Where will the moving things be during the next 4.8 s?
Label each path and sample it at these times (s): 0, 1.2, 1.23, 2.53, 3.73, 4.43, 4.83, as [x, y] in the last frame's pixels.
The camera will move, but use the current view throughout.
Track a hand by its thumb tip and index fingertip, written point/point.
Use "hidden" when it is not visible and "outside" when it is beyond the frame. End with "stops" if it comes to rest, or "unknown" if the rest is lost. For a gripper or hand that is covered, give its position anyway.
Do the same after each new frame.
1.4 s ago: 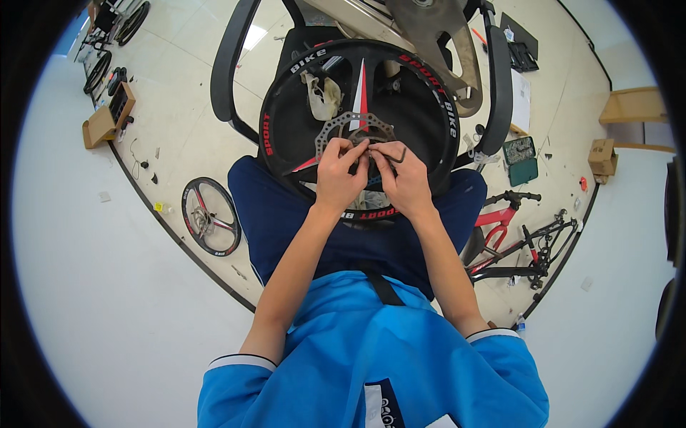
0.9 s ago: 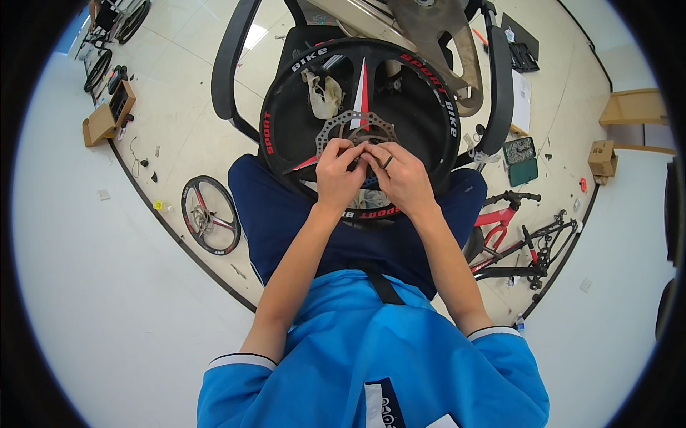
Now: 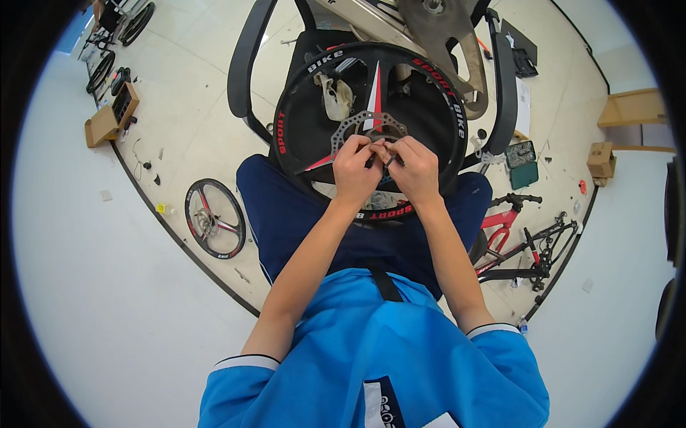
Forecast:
black L-shaped hex key: [386, 153] [391, 148] [391, 149] [387, 139] [396, 141] [384, 132] [393, 125]
right hand: [382, 150]/[388, 146] [386, 154]/[386, 140] [386, 152]/[387, 139] [386, 148]/[384, 134] [403, 147]/[401, 139] [398, 145]/[392, 138] [409, 115]/[408, 103]

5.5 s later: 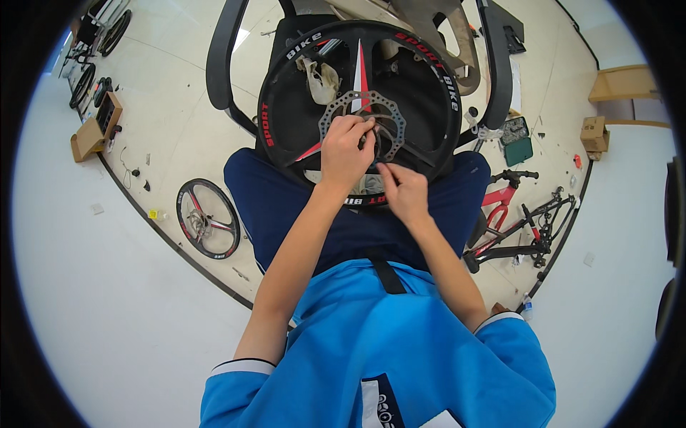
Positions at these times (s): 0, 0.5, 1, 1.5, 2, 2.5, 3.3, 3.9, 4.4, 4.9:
black L-shaped hex key: [376, 149] [379, 149] [382, 164] [381, 144] [384, 138] [389, 142] [380, 139] [369, 133] [355, 123] [362, 124]
left hand: [371, 129]/[371, 123] [371, 132]/[373, 123] [372, 154]/[376, 143] [379, 158]/[376, 149] [385, 144]/[379, 133] [387, 153]/[387, 143] [379, 143]/[377, 135] [375, 132]/[368, 137] [356, 128]/[350, 123] [369, 129]/[363, 121]
right hand: [379, 167]/[383, 168] [380, 173]/[383, 180] [384, 180]/[385, 177] [377, 135]/[376, 126] [379, 136]/[377, 122] [376, 134]/[379, 124] [379, 136]/[372, 122] [370, 135]/[369, 120] [368, 128]/[366, 119] [368, 129]/[367, 120]

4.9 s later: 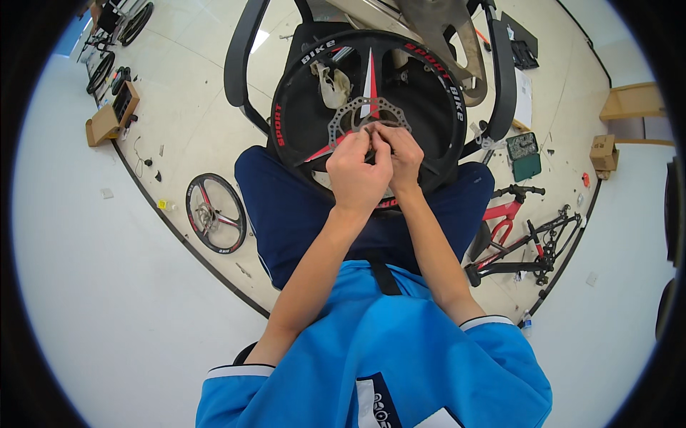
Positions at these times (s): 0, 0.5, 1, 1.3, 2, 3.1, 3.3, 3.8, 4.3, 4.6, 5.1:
black L-shaped hex key: [370, 128] [396, 149] [393, 114] [385, 111] [381, 107] [394, 118] [398, 123] [404, 144] [406, 159] [403, 163] [384, 195]
left hand: [375, 134]/[370, 126] [384, 154]/[381, 143] [380, 134]/[379, 129] [384, 133]/[379, 131] [387, 127]/[379, 133] [384, 130]/[380, 131] [382, 132]/[379, 132] [384, 143]/[384, 138] [389, 152]/[393, 148] [389, 152]/[392, 147] [357, 187]/[358, 182]
right hand: [376, 134]/[375, 125] [419, 149]/[412, 138] [417, 108]/[404, 97] [407, 101]/[393, 91] [390, 90]/[380, 83] [410, 102]/[409, 88] [418, 117]/[425, 107] [420, 149]/[432, 150] [418, 171]/[428, 178] [429, 160]/[430, 164] [398, 128]/[402, 121]

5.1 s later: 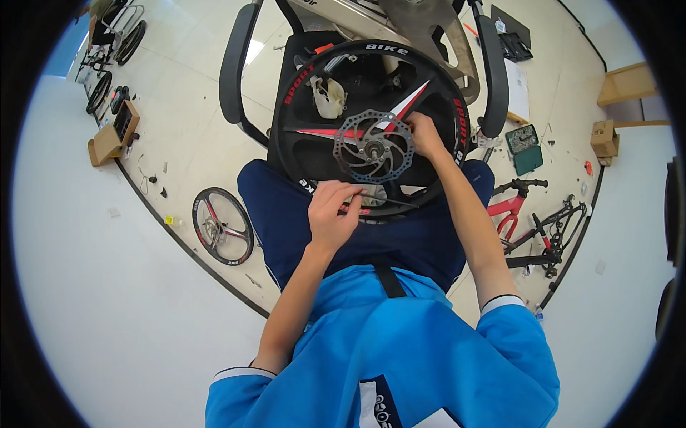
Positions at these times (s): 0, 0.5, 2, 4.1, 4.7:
black L-shaped hex key: [386, 200] [371, 207] [375, 196] [351, 220] [351, 221]
small rotor bolt: hidden hidden [420, 143] [382, 137] [383, 139]
left hand: [358, 193]/[359, 189] [346, 205]/[345, 200] [355, 198]/[353, 192] [350, 193]/[345, 189] [351, 192]/[346, 187]
right hand: [397, 132]/[401, 124] [386, 126]/[378, 104] [418, 143]/[419, 139] [389, 146]/[384, 136] [387, 145]/[391, 141]

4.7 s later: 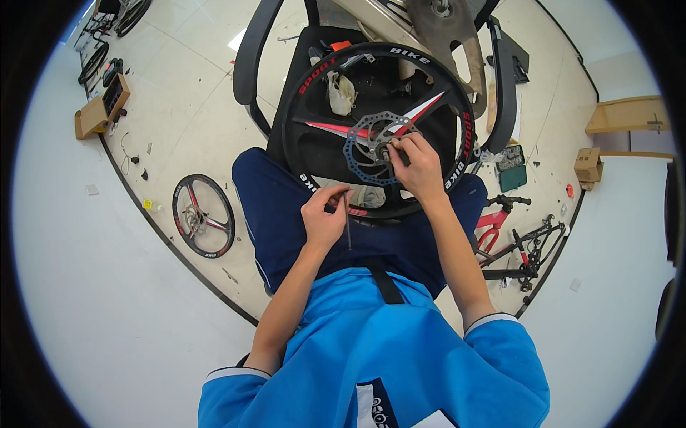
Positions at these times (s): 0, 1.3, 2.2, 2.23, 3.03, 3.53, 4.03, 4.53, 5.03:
black L-shaped hex key: [348, 221] [357, 161] [376, 186] [376, 185] [368, 191] [386, 197] [390, 188] [401, 179] [404, 179]
small rotor bolt: [389, 142] [403, 173] [409, 166] [409, 166] [394, 177] [395, 168] [395, 157] [395, 146] [394, 149]
left hand: [350, 192]/[346, 186] [354, 178]/[350, 177] [365, 197]/[361, 197] [364, 198]/[361, 198] [352, 201]/[347, 204] [381, 221]/[373, 223] [391, 217]/[380, 215] [410, 203]/[398, 205] [419, 195]/[406, 202]
right hand: [392, 148]/[396, 145] [403, 178]/[404, 170] [415, 168]/[409, 159] [415, 169]/[409, 160] [403, 173]/[397, 168] [401, 164]/[392, 160] [403, 154]/[392, 151] [401, 144]/[390, 149] [396, 145]/[389, 155]

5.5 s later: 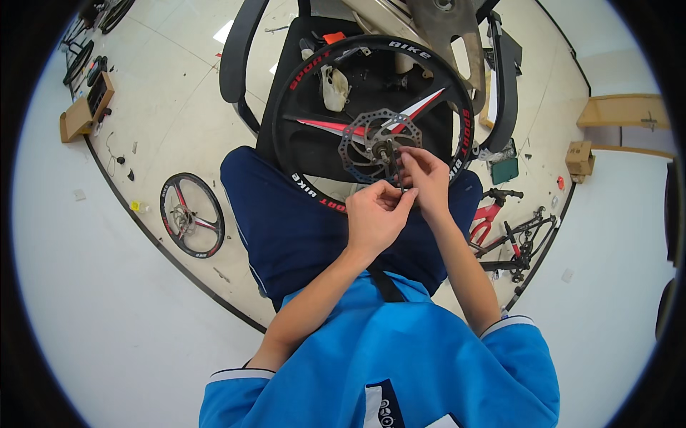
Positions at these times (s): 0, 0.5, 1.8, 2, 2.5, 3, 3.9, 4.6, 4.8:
black L-shaped hex key: [398, 171] [396, 169] [386, 169] [385, 168] [386, 165] [385, 165] [396, 172] [411, 167] [413, 162]
left hand: [413, 191]/[403, 199] [411, 183]/[403, 193] [394, 194]/[386, 201] [393, 193]/[386, 199] [393, 188]/[386, 195] [392, 185]/[384, 193] [406, 185]/[401, 190] [381, 145]/[391, 137] [381, 144]/[391, 136]
right hand: [400, 155]/[397, 150] [395, 164]/[392, 146] [393, 149]/[393, 138] [393, 146]/[393, 137] [393, 147]/[393, 138] [394, 149]/[394, 139] [394, 161]/[392, 148] [397, 155]/[398, 145] [396, 151]/[398, 142]

